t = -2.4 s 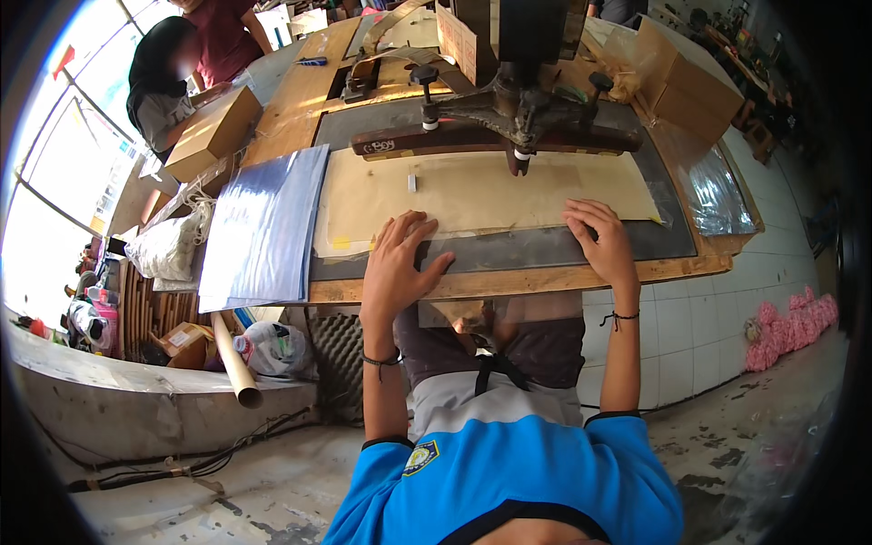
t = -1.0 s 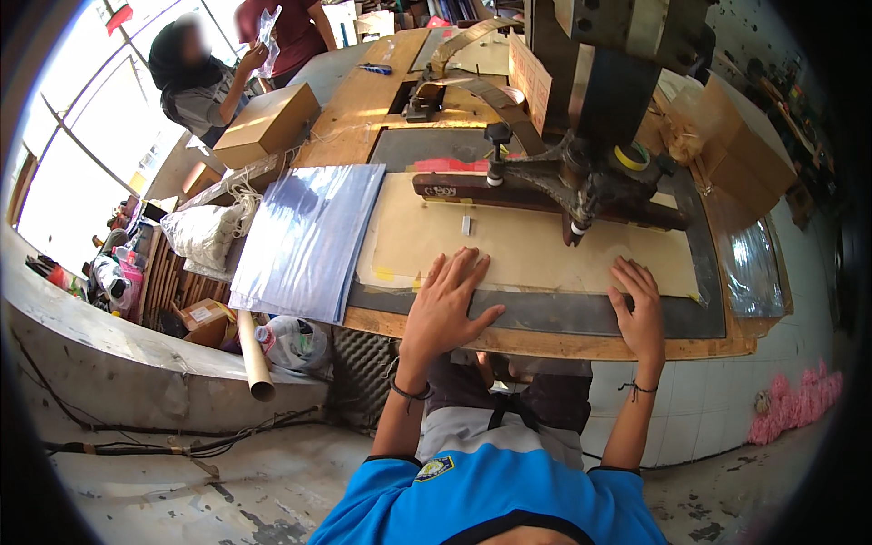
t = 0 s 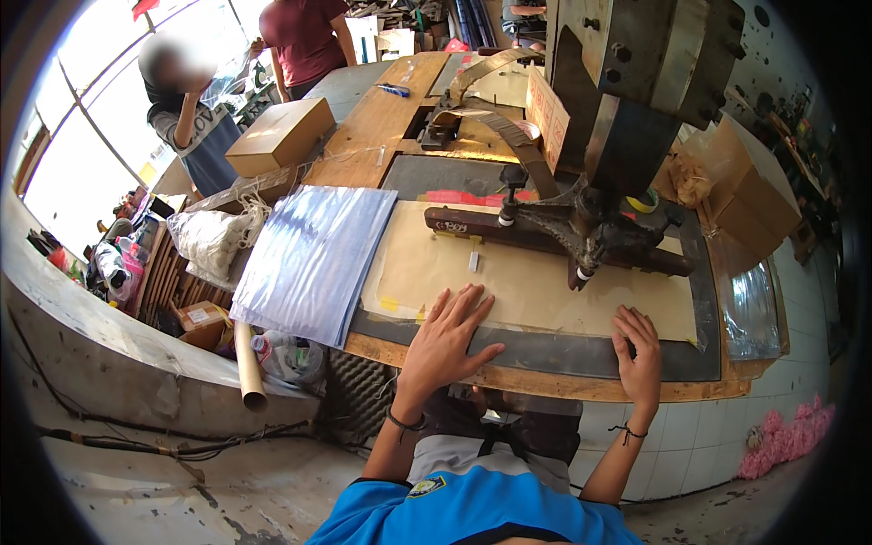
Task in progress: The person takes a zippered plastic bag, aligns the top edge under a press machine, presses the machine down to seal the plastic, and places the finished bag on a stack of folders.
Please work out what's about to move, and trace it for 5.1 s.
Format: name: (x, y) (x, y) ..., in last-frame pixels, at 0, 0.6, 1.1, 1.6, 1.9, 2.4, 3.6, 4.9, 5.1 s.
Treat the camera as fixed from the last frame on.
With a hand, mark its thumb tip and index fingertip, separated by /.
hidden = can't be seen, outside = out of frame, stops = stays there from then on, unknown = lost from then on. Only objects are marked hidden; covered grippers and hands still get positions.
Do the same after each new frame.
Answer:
clear zippered plastic bag: (234, 76) (234, 76) (234, 76) (234, 76) (234, 76) (234, 76) (192, 136) (203, 154) (200, 162)
right hand: (615, 333)/(617, 320) (616, 332)/(617, 319) (617, 334)/(619, 319) (618, 332)/(619, 319) (625, 330)/(622, 322) (623, 328)/(621, 321) (627, 324)/(624, 323) (471, 287)/(485, 282) (325, 133)/(330, 131)

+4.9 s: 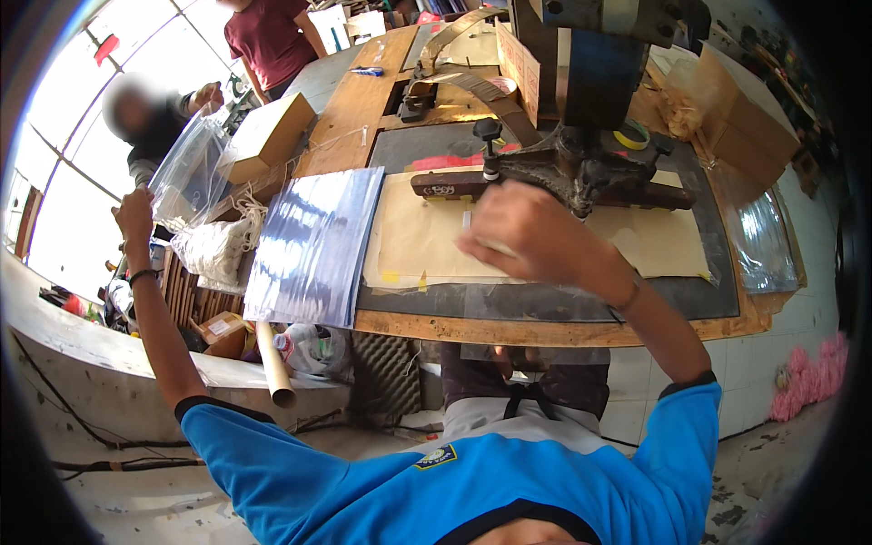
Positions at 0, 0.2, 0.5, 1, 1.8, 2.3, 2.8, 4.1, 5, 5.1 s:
clear zippered plastic bag: (188, 170) (179, 185) (131, 192) (156, 155) (150, 140) (188, 242) (542, 287) (556, 292) (560, 302) (559, 302)
left hand: (142, 196)/(142, 198) (144, 197)/(150, 192) (165, 193)/(168, 190) (185, 197)/(188, 194) (150, 202)/(155, 198) (141, 203)/(130, 192) (449, 225)/(446, 214) (490, 232)/(493, 207) (486, 234)/(473, 225) (486, 234)/(473, 225)
right hand: (459, 244)/(474, 237) (294, 124)/(300, 121) (229, 116)/(229, 109) (232, 119)/(232, 116) (242, 112)/(241, 109) (262, 104)/(264, 79) (651, 237)/(656, 219) (647, 264)/(632, 232) (634, 251)/(630, 248) (633, 252)/(630, 249)

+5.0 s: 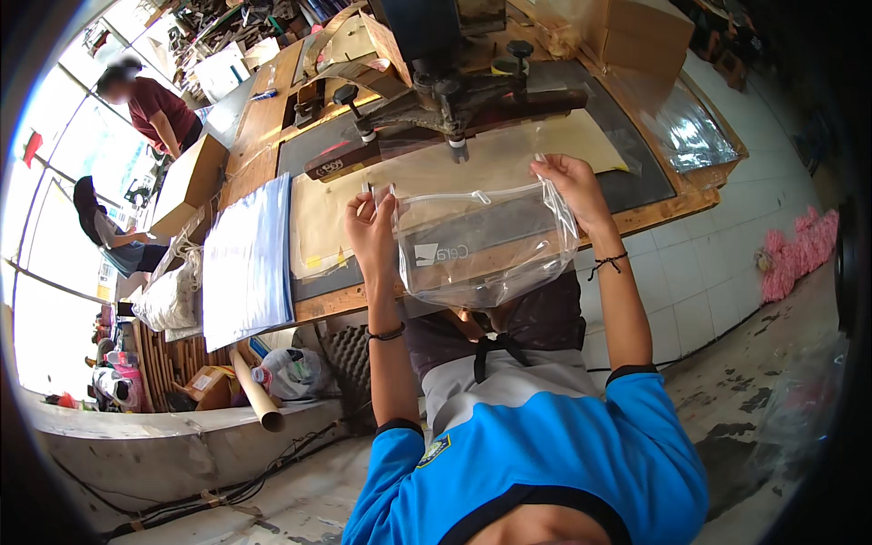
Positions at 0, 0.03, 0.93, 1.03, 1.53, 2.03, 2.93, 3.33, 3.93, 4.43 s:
clear zippered plastic bag: (484, 238) (483, 239) (495, 245) (502, 246) (514, 251) (506, 246) (505, 253) (506, 254) (500, 255) (498, 254)
left hand: (387, 195)/(375, 193) (387, 195)/(375, 193) (414, 218)/(382, 208) (414, 218)/(388, 212) (423, 210)/(405, 207) (434, 225)/(418, 219) (407, 222)/(407, 216) (400, 225)/(421, 213) (426, 216)/(417, 215) (415, 212)/(421, 210)
right hand: (536, 166)/(533, 165) (535, 166)/(533, 166) (569, 167)/(569, 171) (581, 169)/(580, 172) (449, 193)/(424, 182) (415, 205)/(417, 189) (421, 216)/(430, 201) (409, 210)/(416, 216) (428, 211)/(421, 201) (430, 208)/(426, 200)

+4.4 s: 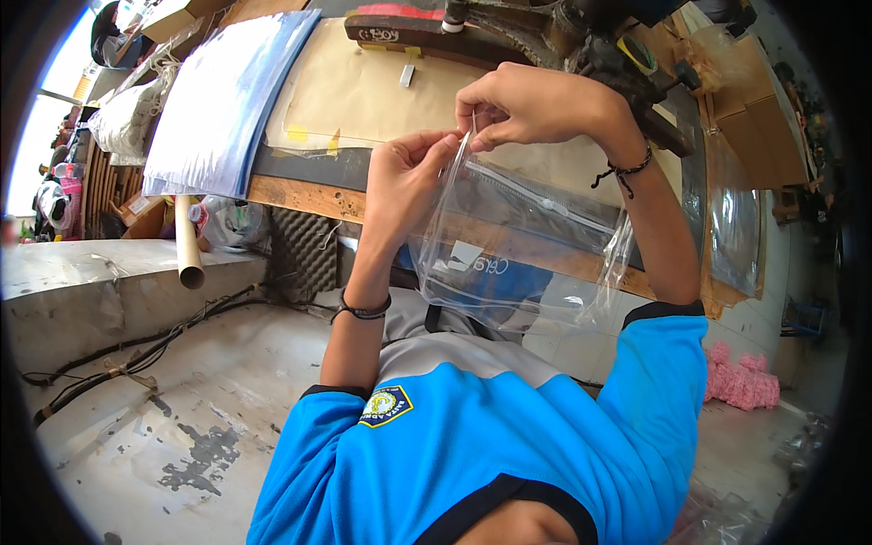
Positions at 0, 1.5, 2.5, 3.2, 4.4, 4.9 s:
left hand: (456, 140)/(461, 138) (461, 155)/(448, 134) (460, 144)/(456, 145) (436, 159)/(439, 170) (419, 156)/(424, 163) (422, 153)/(434, 165)
right hand: (477, 147)/(475, 132) (480, 145)/(487, 130) (482, 142)/(475, 125) (559, 138)/(569, 114) (609, 228)/(628, 201) (619, 195)/(626, 192)

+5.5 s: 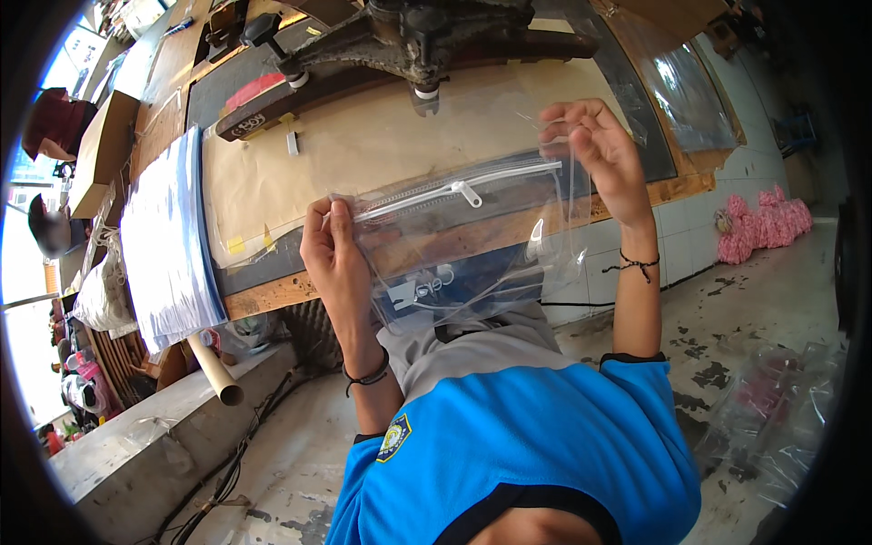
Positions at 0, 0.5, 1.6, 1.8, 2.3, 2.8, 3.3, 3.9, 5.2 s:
right hand: (567, 135)/(563, 126) (570, 148)/(569, 152) (541, 177)/(563, 160) (548, 172)/(562, 156) (542, 162)/(553, 162) (531, 140)/(547, 126) (543, 143)/(564, 140) (550, 165)/(562, 172) (553, 169)/(567, 160)

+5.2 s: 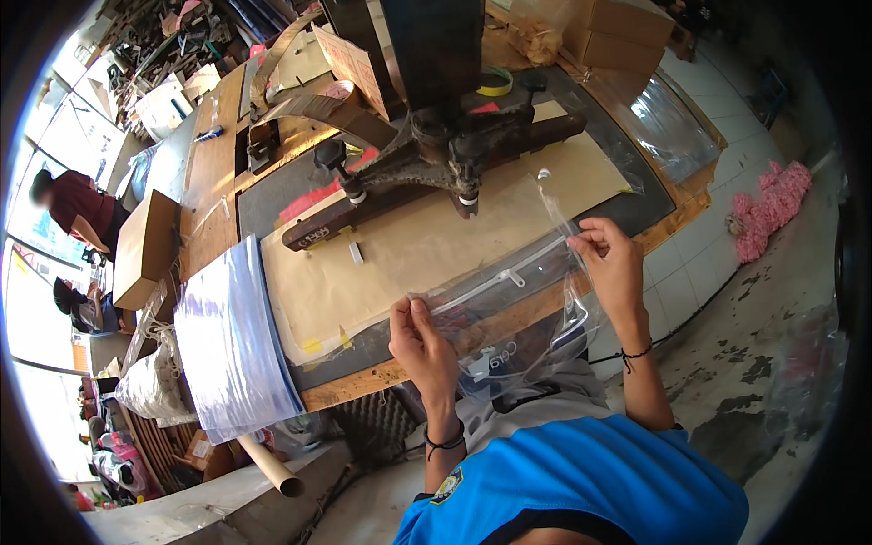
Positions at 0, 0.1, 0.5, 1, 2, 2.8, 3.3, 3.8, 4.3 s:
clear zippered plastic bag: (511, 316) (513, 311) (516, 312) (520, 319) (538, 315) (512, 324) stops
left hand: (413, 300)/(427, 305) (413, 300)/(428, 304) (412, 300)/(427, 307) (412, 303)/(426, 306) (418, 307)/(428, 299) (406, 313)/(420, 321) stops
right hand: (574, 239)/(583, 228) (582, 236)/(588, 225) (578, 237)/(585, 224) (591, 245)/(584, 258) (616, 263)/(608, 249) (566, 250)/(576, 264) (553, 244)/(558, 253) (546, 243)/(535, 233) (543, 236)/(540, 221)

